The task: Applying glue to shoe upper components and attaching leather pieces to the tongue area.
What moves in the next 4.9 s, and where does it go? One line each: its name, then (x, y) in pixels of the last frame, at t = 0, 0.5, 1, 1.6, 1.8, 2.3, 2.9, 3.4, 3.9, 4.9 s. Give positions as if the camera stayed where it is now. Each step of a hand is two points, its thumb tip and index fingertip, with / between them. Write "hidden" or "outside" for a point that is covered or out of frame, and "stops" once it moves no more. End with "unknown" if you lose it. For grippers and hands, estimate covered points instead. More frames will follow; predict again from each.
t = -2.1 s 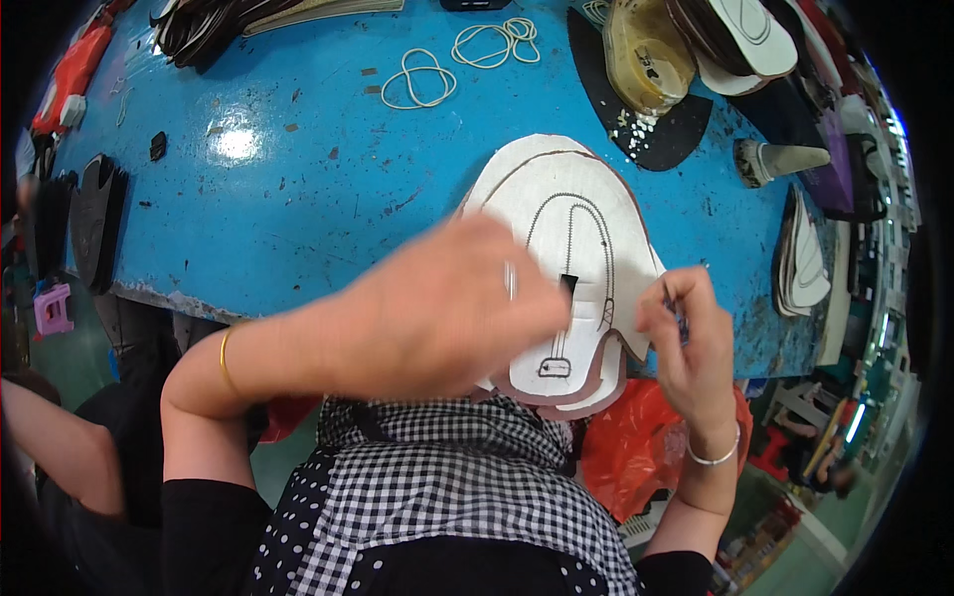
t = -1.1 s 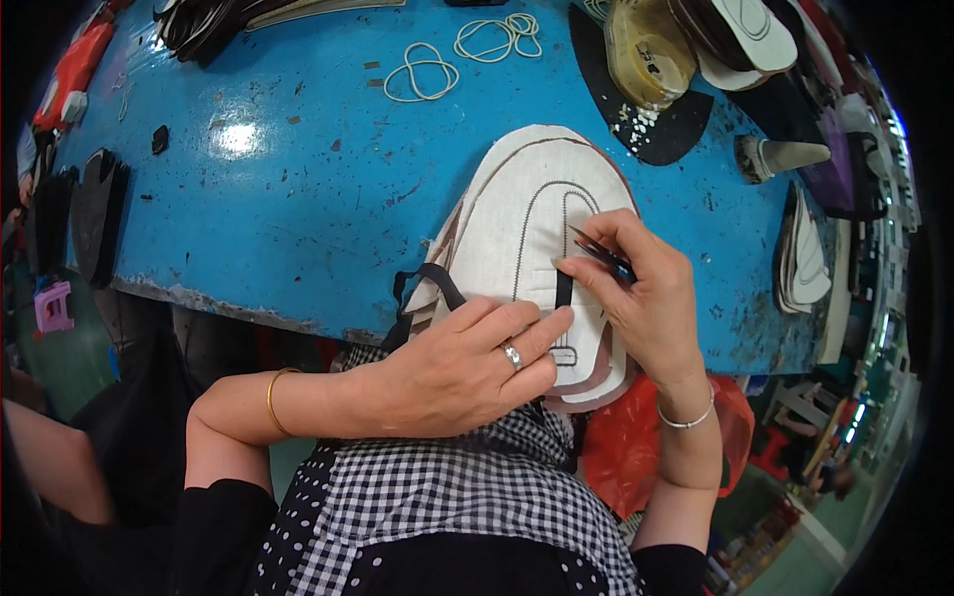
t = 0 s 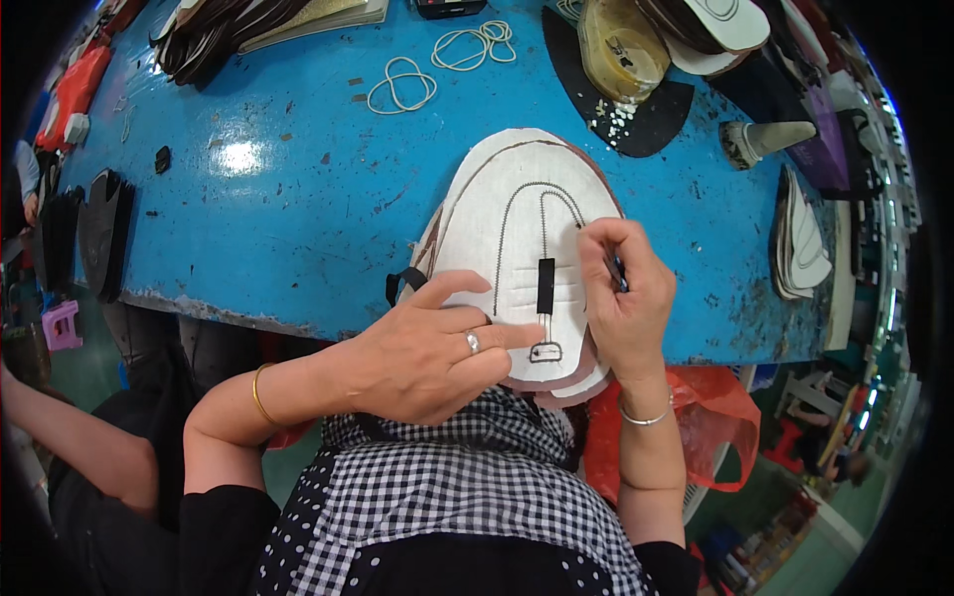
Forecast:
dark thread snips: (614, 265) (616, 269) (597, 280) (626, 274) (609, 274) (588, 280) (637, 318) (551, 311) (629, 297) (529, 309)
long black tape: (408, 280) (419, 281) (419, 281) (421, 281) (422, 280) (415, 287) (418, 285) (416, 278) (391, 270) (329, 251)
short black tape strip: (546, 286) (553, 285) (550, 292) (577, 308) (563, 303) (548, 298) (547, 280) (539, 285) (542, 279) (533, 247)
left hand: (478, 377)/(464, 376) (496, 368)/(484, 368) (501, 376)/(486, 367) (493, 373)/(476, 377) (494, 371)/(475, 376) (505, 373)/(491, 368) (502, 370)/(489, 365) (493, 364)/(491, 358) (494, 326)/(493, 316) (301, 148)/(317, 151)
right hand: (584, 253)/(592, 234) (567, 272)/(577, 250) (561, 296)/(572, 268) (581, 295)/(591, 277) (570, 300)/(580, 276) (561, 304)/(567, 273) (592, 309)/(593, 279) (563, 303)/(544, 274) (615, 292)/(614, 272) (539, 299)/(539, 255)

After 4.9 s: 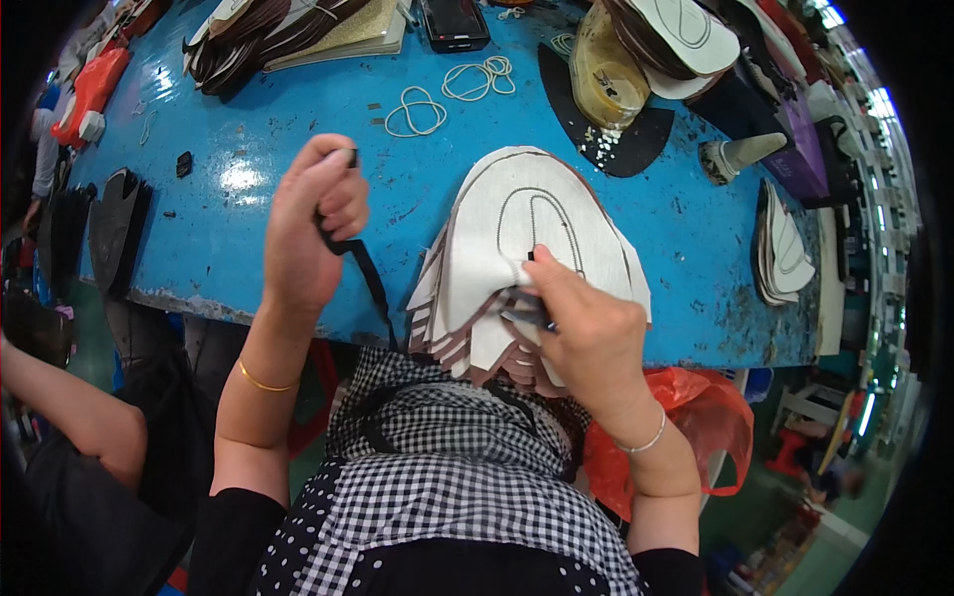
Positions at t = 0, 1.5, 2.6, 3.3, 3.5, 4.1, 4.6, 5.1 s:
dark thread snips: (529, 311) (606, 328) (615, 283) (630, 291) (573, 355) (572, 394) (627, 362) (550, 323)
long black tape: (355, 250) (564, 291) (561, 276) (544, 243) (541, 248) (512, 258) (485, 267) (413, 254)
brown leather upper with white lining: (540, 246) (697, 297) stops
brown leather upper with white lining: hidden (561, 291) (561, 291) (561, 291) (561, 291) (561, 291) (561, 291) (563, 264)
left hand: (336, 157)/(350, 161) (562, 305)/(560, 290) (547, 269)/(544, 257) (536, 263)/(542, 247) (528, 263)/(541, 245) (507, 310)/(503, 308) (507, 278)/(516, 278) (411, 193)/(420, 190)
right hand: (538, 304)/(538, 262) (603, 336)/(607, 323) (613, 297)/(629, 279) (620, 302)/(633, 283) (582, 336)/(583, 334) (572, 372)/(577, 373) (606, 362)/(606, 333) (566, 315)/(562, 289)

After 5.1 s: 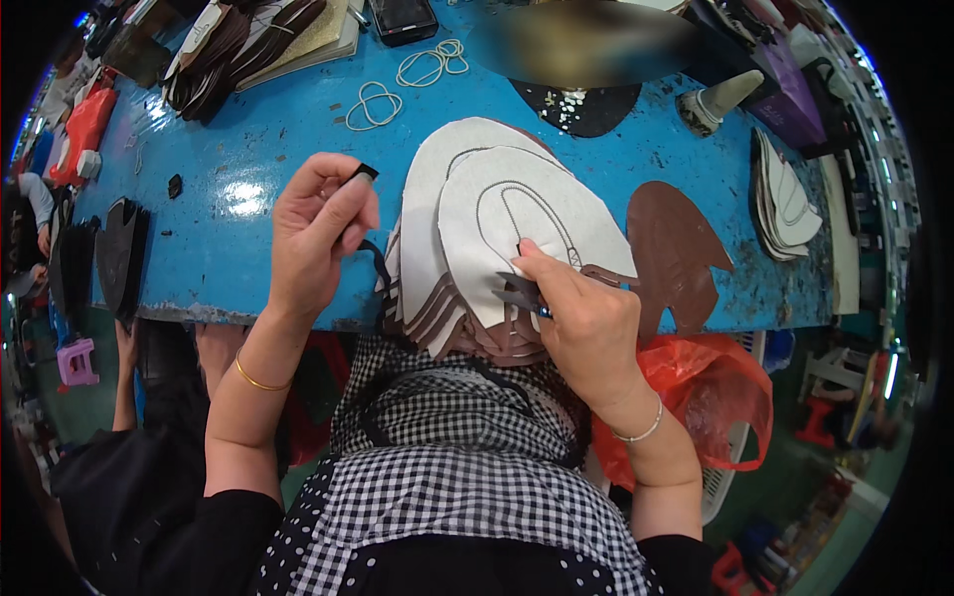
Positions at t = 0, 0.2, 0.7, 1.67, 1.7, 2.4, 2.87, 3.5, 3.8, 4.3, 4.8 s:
dark thread snips: (522, 295) (621, 262) (727, 337) (731, 278) (715, 280) (632, 300) (750, 268) (533, 337) (513, 321) (538, 316) (626, 236)
long black tape: (367, 238) (361, 259) (320, 194) hidden hidden hidden hidden (439, 281) (436, 302) (338, 276) (467, 213)
brown leather upper with white lining: (525, 231) (545, 210) (695, 261) (503, 298) (509, 309) (529, 329) (653, 294) (672, 232) stops
left hand: (357, 181)/(366, 177) (353, 186)/(363, 182) (314, 199)/(314, 195) (497, 357)/(514, 267) (500, 365)/(520, 276) (514, 368)/(531, 330) (502, 394)/(532, 353) (397, 181)/(462, 163) (411, 231)/(461, 199) (368, 301)/(360, 280) (468, 229)/(464, 211)
right hand: (540, 286)/(528, 258) (589, 260)/(584, 252) (758, 295)/(731, 291) (707, 284)/(682, 225) (689, 295)/(668, 217) (588, 287)/(577, 254) (708, 266)/(705, 247) (470, 351)/(486, 300) (448, 318)/(467, 289) (482, 310)/(489, 263) (613, 236)/(599, 223)

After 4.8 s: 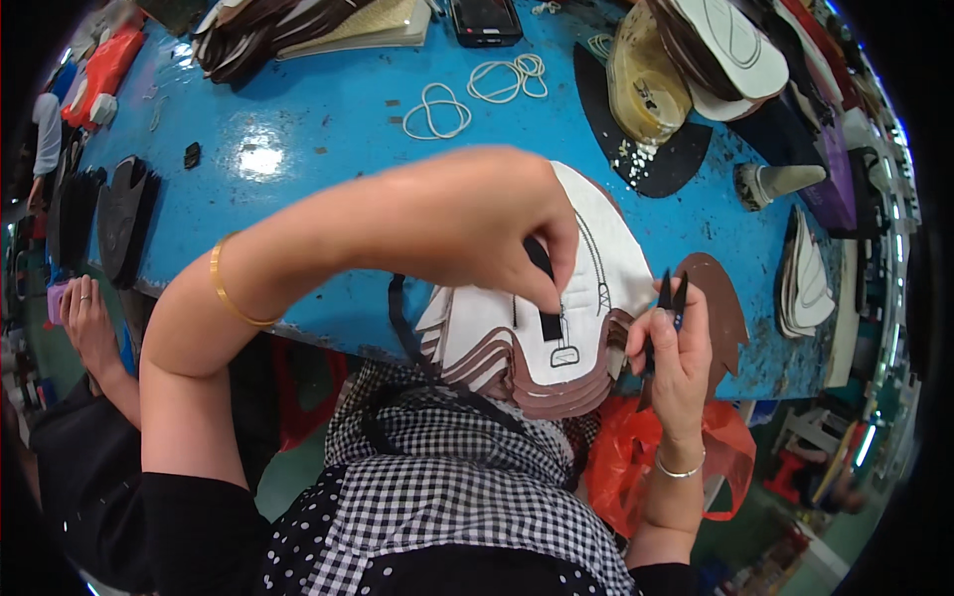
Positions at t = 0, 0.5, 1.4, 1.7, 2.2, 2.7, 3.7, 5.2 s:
dark thread snips: (669, 308) (629, 329) (586, 286) (590, 298) (593, 278) (494, 348) hidden (585, 331)
long black tape: (543, 276) (559, 289) (552, 268) (552, 266) (548, 241) (518, 166) (480, 314) (554, 310)
brown leather upper with white lining: (563, 291) (563, 291) (563, 291) (563, 291) (563, 291) (563, 291) (702, 291) (707, 308)
left hand: (541, 293)/(538, 271) (550, 300)/(552, 282) (537, 256)/(540, 242) (537, 259)/(536, 244) (537, 256)/(540, 242) (530, 189)/(528, 178) (497, 347)/(508, 332) (540, 302)/(541, 288)
right hand: (659, 308)/(647, 289) (621, 333)/(633, 325) (606, 302)/(618, 297) (601, 309)/(616, 295) (592, 294)/(610, 268) (552, 334)/(549, 298) (736, 351)/(722, 316) (605, 340)/(613, 330)

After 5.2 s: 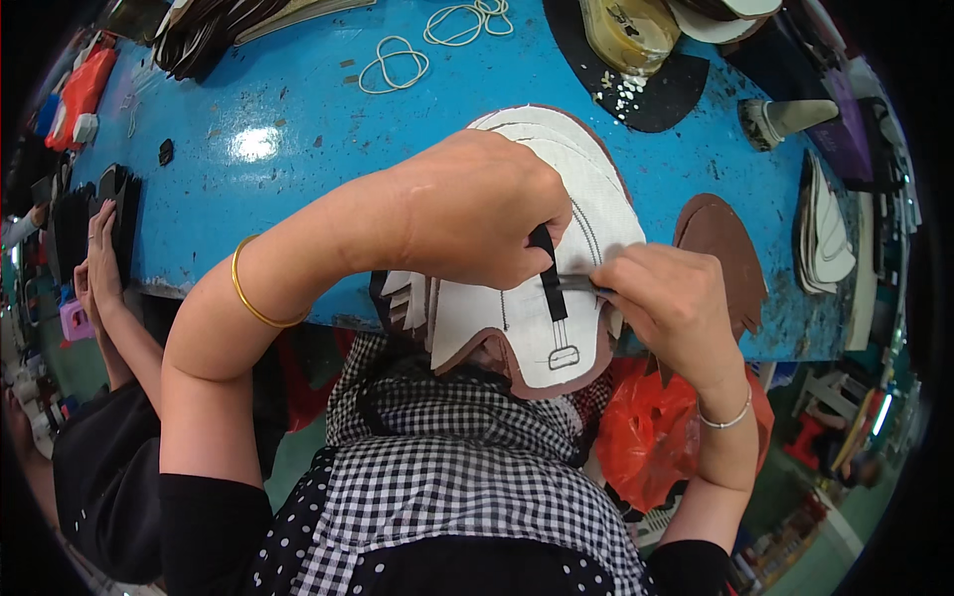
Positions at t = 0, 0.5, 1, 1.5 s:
dark thread snips: (584, 283) (592, 260) (491, 321) (777, 322)
long black tape: (546, 259) (546, 233) (521, 81) (521, 190)
brown leather upper with white lining: (540, 283) (540, 283) (540, 283) (719, 284)
left hand: (528, 251)/(528, 235) (525, 240)/(528, 225) (504, 80)/(508, 87) (559, 232)/(558, 207)
right hand: (609, 293)/(616, 281) (590, 275)/(611, 248) (548, 325)/(543, 287) (779, 319)/(774, 300)

